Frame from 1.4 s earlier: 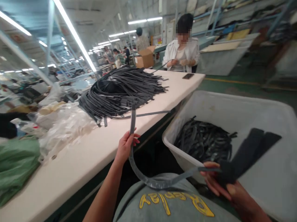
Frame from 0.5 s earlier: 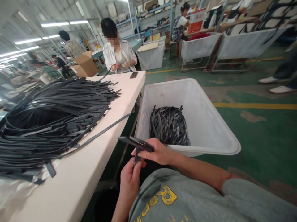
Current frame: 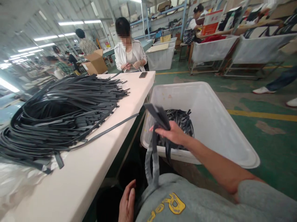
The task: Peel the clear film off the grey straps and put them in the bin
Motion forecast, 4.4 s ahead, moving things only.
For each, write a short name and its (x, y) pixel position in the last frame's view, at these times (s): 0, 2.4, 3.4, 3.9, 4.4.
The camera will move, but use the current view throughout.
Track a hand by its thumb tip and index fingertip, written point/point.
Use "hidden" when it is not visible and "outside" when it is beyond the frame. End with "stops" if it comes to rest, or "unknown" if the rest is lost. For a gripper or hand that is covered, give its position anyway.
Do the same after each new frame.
bunch of grey straps: (160, 119) (148, 151) (109, 162) (74, 195) (86, 167)
clear film sleeve: hidden (36, 187) (49, 204) (50, 194) (82, 185)
left hand: (132, 189)/(134, 182) (38, 182)/(43, 187) (77, 216)/outside (101, 204)/(105, 202) unknown
right hand: (155, 130)/(151, 130) (145, 169)/(151, 178) (104, 181)/(107, 187) (83, 205)/(87, 204) (87, 186)/(94, 185)

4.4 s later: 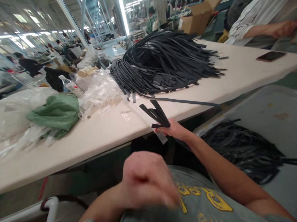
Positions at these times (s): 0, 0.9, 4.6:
bunch of grey straps: (159, 116) (180, 130) outside
grey strap: hidden (173, 139) (187, 183)
clear film sleeve: (151, 125) (152, 121) (187, 183)
right hand: (156, 128)/(155, 131) (175, 143)/(177, 154) outside/(257, 184)

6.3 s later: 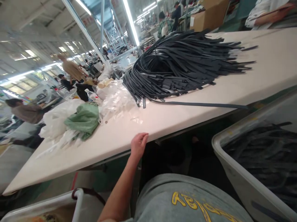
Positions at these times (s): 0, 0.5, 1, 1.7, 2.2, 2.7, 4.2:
bunch of grey straps: hidden hidden (152, 124) (168, 127) (213, 149) (202, 154) (197, 156)
grey strap: hidden hidden hidden hidden (181, 155) (184, 151) (171, 148)
clear film sleeve: (138, 122) (141, 118) (147, 130) (149, 129) (154, 127) (156, 128) (158, 136)
left hand: (148, 136)/(150, 134) (147, 129)/(149, 129) (154, 147)/(155, 144) (159, 141)/(159, 143) (162, 130)/(165, 133) (164, 132)/(167, 136) (183, 155)/(187, 156)

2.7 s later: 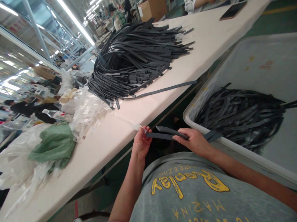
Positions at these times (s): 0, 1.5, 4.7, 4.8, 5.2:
bunch of grey straps: (174, 133) (171, 136) hidden (219, 144) (217, 110)
grey strap: (160, 136) (150, 137) (155, 152) (150, 156) (170, 163)
clear film sleeve: (132, 125) (136, 132) (155, 152) (150, 156) (170, 163)
left hand: (141, 126)/(144, 128) (160, 140)/(165, 139) (120, 128)/(125, 127) (108, 121)/(112, 116) (173, 140)/(179, 139)
right hand: (174, 137)/(180, 142) (172, 146)/(180, 154) unknown

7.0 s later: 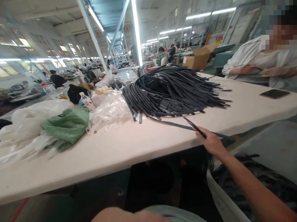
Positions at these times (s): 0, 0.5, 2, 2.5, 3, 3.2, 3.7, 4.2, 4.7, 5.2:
bunch of grey straps: (197, 129) (178, 127) hidden hidden hidden (203, 164) (178, 148) (171, 147) (173, 143) (210, 191)
long grey strap: (181, 126) (188, 129) hidden hidden hidden hidden hidden hidden hidden hidden
clear film sleeve: hidden hidden hidden (98, 124) (131, 129) (151, 139) (168, 168) (172, 174) (171, 165) (170, 144)
right hand: (197, 133)/(193, 130) (189, 129)/(186, 128) unknown

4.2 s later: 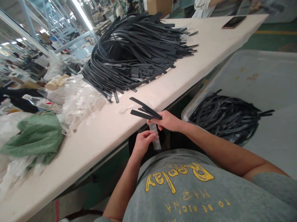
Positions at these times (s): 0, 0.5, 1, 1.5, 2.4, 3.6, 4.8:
bunch of grey straps: (148, 112) (149, 107) (184, 130) (175, 131) (177, 138) hidden hidden
grey strap: hidden hidden (170, 129) (169, 131) (161, 140) (160, 140) (159, 134)
clear film sleeve: (154, 133) (153, 126) (146, 109) (149, 108) (136, 128) (141, 129) (165, 135)
left hand: (158, 134)/(157, 134) (162, 137)/(162, 137) (156, 120)/(155, 122) (163, 125)/(163, 126) (152, 134)/(155, 133) (175, 146)/(178, 144) (102, 106)/(102, 99)
right hand: (150, 120)/(149, 123) (152, 115)/(150, 118) (182, 137)/(182, 145) (174, 136)/(174, 143) (175, 144)/(179, 152) unknown

